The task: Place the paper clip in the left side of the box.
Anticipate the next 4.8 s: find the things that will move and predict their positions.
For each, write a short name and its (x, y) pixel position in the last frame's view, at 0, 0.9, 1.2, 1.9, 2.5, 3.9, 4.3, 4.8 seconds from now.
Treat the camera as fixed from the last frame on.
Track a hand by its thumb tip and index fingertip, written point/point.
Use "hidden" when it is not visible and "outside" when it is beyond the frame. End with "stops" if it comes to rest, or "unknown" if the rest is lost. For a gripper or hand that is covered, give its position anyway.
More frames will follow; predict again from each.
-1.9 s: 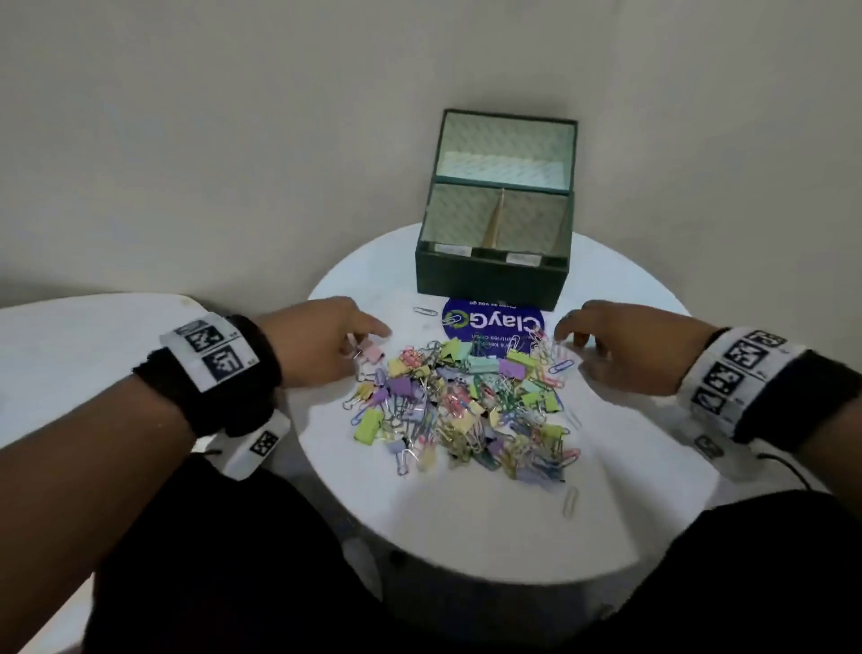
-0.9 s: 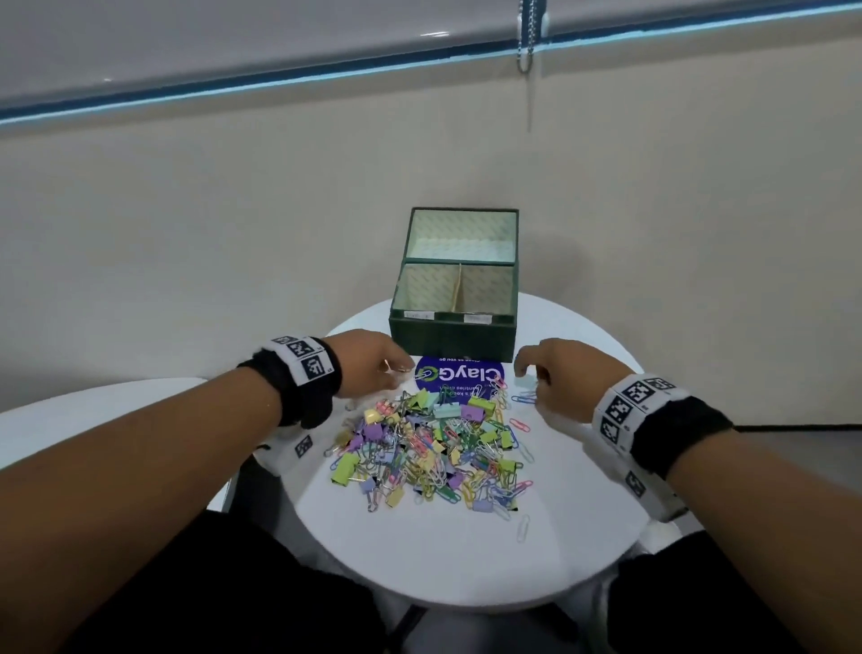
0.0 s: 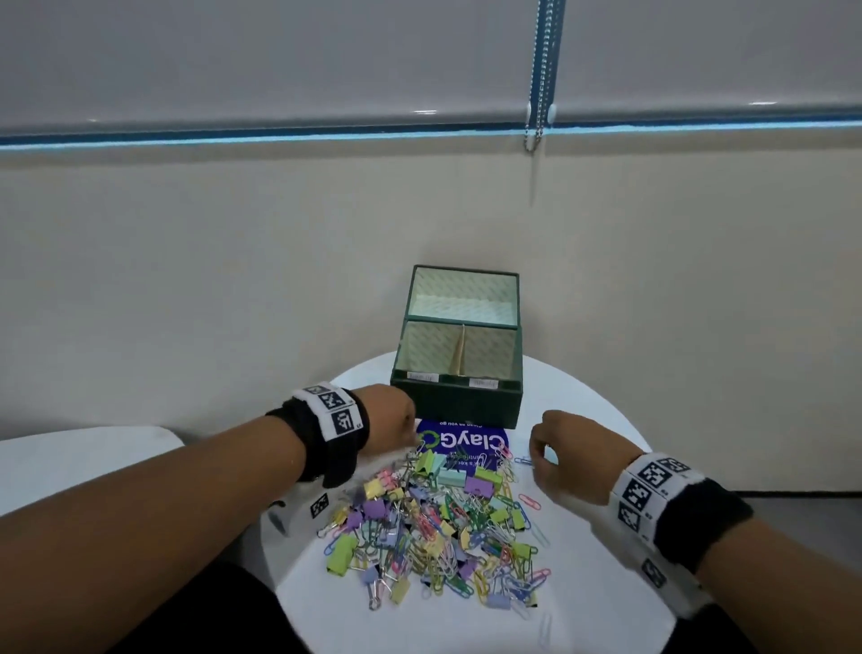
left hand: (416, 432)/(405, 438) (473, 345)/(471, 354) (407, 338)/(396, 313) (342, 519)/(337, 494) (359, 448)/(385, 454) (458, 330)/(456, 337) (476, 363)/(487, 350) (452, 451)/(460, 454)
right hand: (532, 447)/(530, 459) (504, 345)/(510, 336) (509, 357)/(513, 332) (554, 504)/(527, 491) (514, 463)/(503, 452) (509, 372)/(512, 377) (531, 483)/(516, 469) (533, 429)/(531, 445)

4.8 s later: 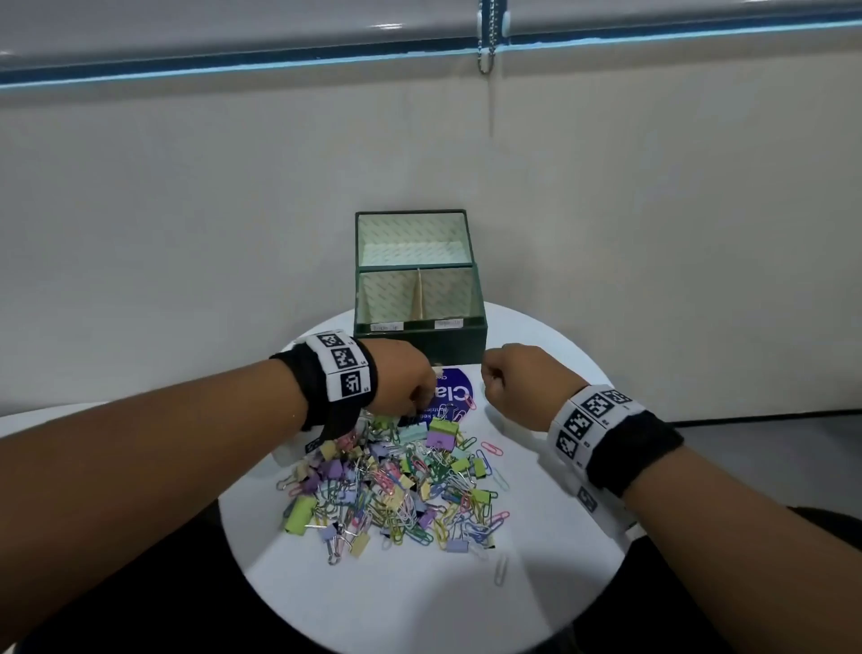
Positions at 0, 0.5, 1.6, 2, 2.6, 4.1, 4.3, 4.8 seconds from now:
lime green binder clip: (443, 426) (443, 426) (443, 426) (443, 426) (443, 426) (461, 393) (453, 393) hidden
left hand: (415, 406)/(425, 408) (351, 353)/(376, 352) (369, 417)/(352, 422) (369, 412)/(372, 414) (324, 409)/(313, 411) (335, 398)/(346, 393) (323, 430)/(330, 409) (374, 412)/(376, 404)
right hand: (496, 378)/(493, 394) (481, 388)/(479, 394) (417, 421)/(424, 424) (418, 425)/(419, 420) (409, 391)/(418, 393) (465, 405)/(462, 393) (452, 405)/(449, 386) (473, 390)/(467, 395)

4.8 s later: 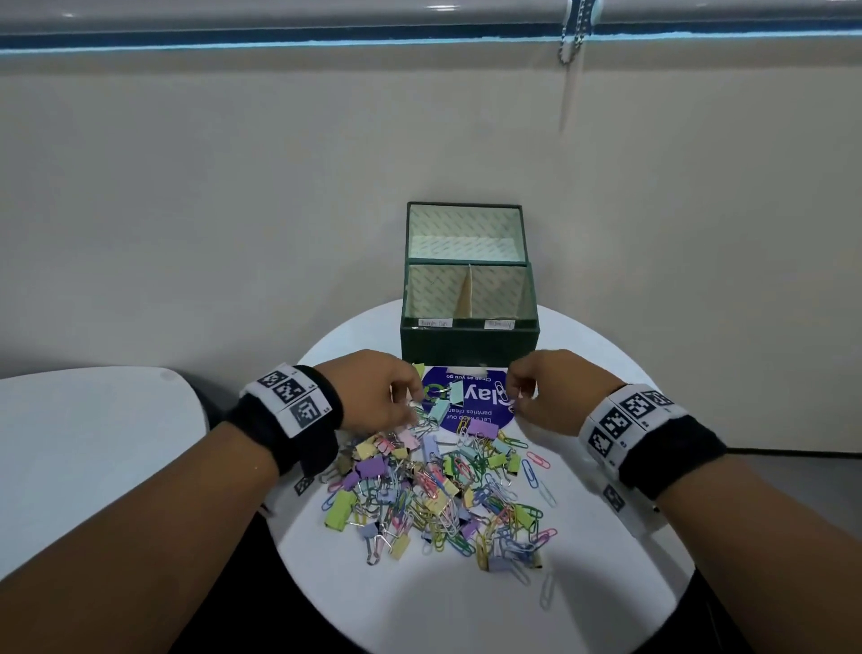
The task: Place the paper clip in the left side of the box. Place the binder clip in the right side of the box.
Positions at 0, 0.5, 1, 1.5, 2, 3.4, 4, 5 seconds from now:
pile of colorful clips: (434, 490) (434, 490) (434, 490) (434, 490) (434, 490) (468, 478) (457, 458) (460, 443)
left hand: (419, 409)/(421, 400) (389, 385)/(406, 390) (396, 383)/(381, 393) (400, 397)/(401, 401) (398, 390)/(396, 399) (455, 501)/(482, 426) (379, 553)/(407, 416) (357, 434)/(388, 403)
right hand: (522, 397)/(515, 401) (507, 378)/(510, 382) (494, 381)/(501, 383) (504, 295)/(504, 306) (520, 417)/(517, 425) (490, 460)/(506, 424) (499, 507)/(519, 422) (505, 467)/(522, 397)

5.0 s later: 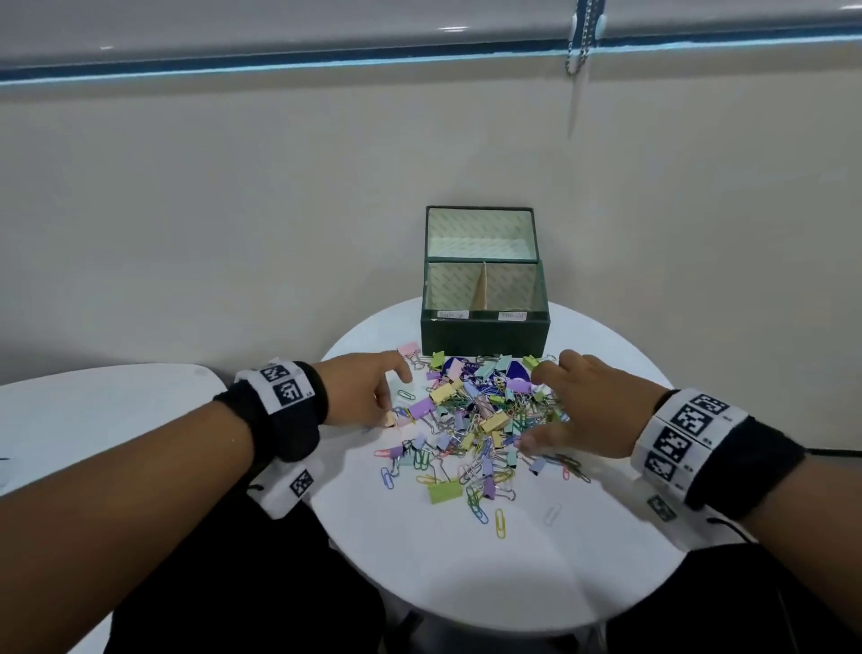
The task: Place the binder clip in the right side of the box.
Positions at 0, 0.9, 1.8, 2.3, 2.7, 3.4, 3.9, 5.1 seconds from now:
left hand: (380, 413)/(408, 386) (388, 477)/(413, 472) (510, 283)/(501, 288) (450, 294)/(455, 299) (409, 370)/(428, 364) (415, 380)/(446, 378) (424, 389)/(429, 383) (425, 381)/(436, 387)
right hand: (515, 441)/(531, 380) (432, 454)/(401, 457) (542, 288)/(546, 291) (518, 291)/(499, 279) (524, 373)/(504, 370) (520, 368)/(503, 365) (507, 375)/(510, 377) (508, 372)/(506, 378)

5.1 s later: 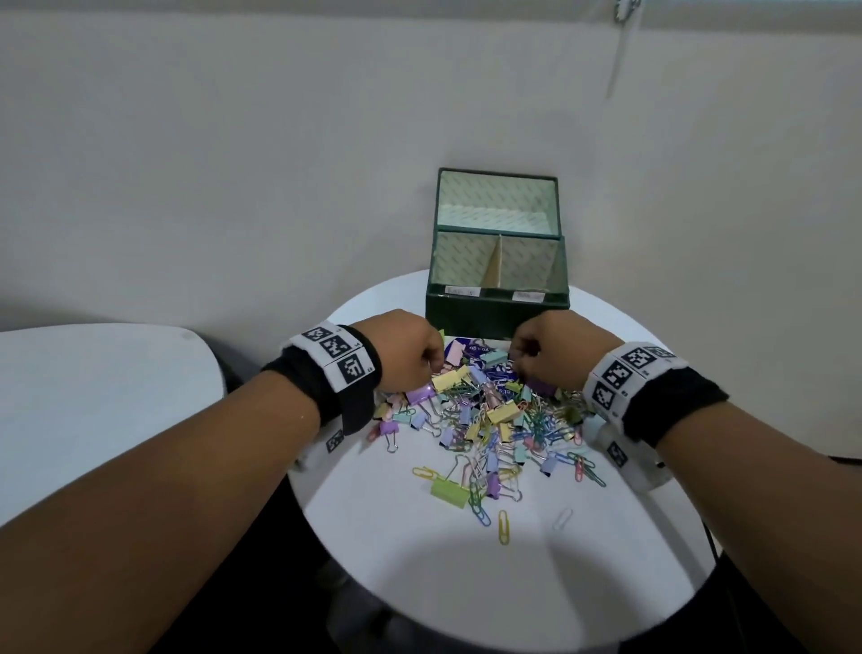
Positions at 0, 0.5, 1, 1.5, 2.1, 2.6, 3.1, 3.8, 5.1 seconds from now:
left hand: (428, 362)/(440, 369) (401, 332)/(398, 353) (404, 338)/(399, 349) (412, 323)/(396, 343) (405, 355)/(409, 364) (412, 332)/(411, 341) (533, 259)/(527, 266) (388, 362)/(403, 363) (389, 389)/(388, 387)
right hand: (520, 358)/(517, 364) (527, 332)/(529, 350) (515, 362)/(521, 365) (513, 363)/(517, 373) (531, 271)/(535, 274) (590, 345)/(598, 341) (604, 373)/(601, 382) (592, 399)/(584, 401) (574, 411)/(573, 405)

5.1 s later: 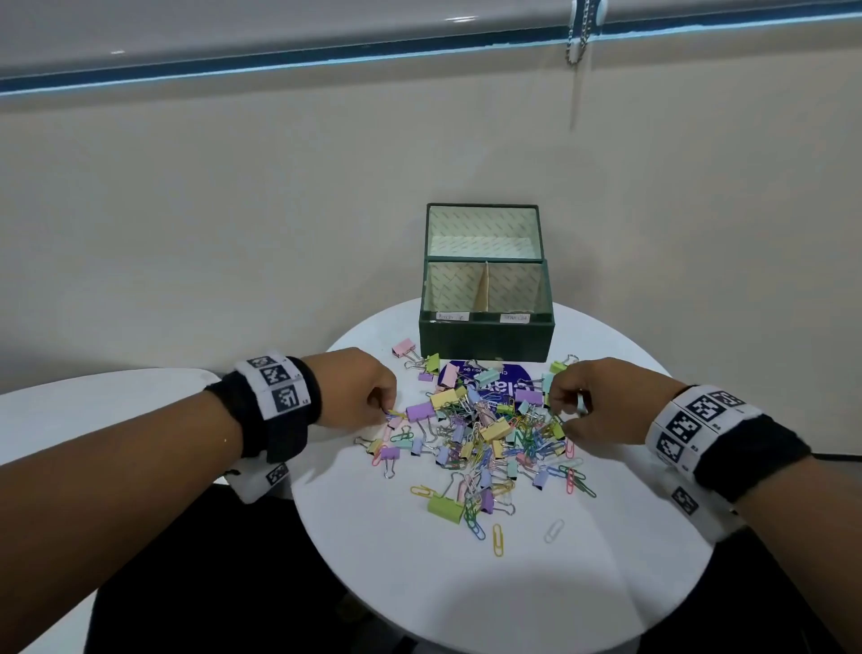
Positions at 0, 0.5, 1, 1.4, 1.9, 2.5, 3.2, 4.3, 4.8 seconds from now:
small lavender binder clip: (395, 421) (353, 357) (367, 362) (354, 327) (412, 288) (485, 240) (315, 381) hidden hidden
left hand: (386, 414)/(385, 413) (350, 370)/(367, 358) (372, 372)/(378, 369) (348, 327)/(352, 333) (358, 378)/(362, 372) (486, 271)/(483, 259) (338, 335)/(346, 329) (421, 398)/(415, 399) (376, 429)/(392, 431)
right hand: (563, 424)/(561, 418) (569, 387)/(571, 393) (562, 419)/(562, 422) (572, 410)/(582, 415) (577, 374)/(594, 393) (546, 310)/(552, 328) (557, 319)/(560, 325) (550, 392)/(550, 398) (559, 382)/(572, 403)

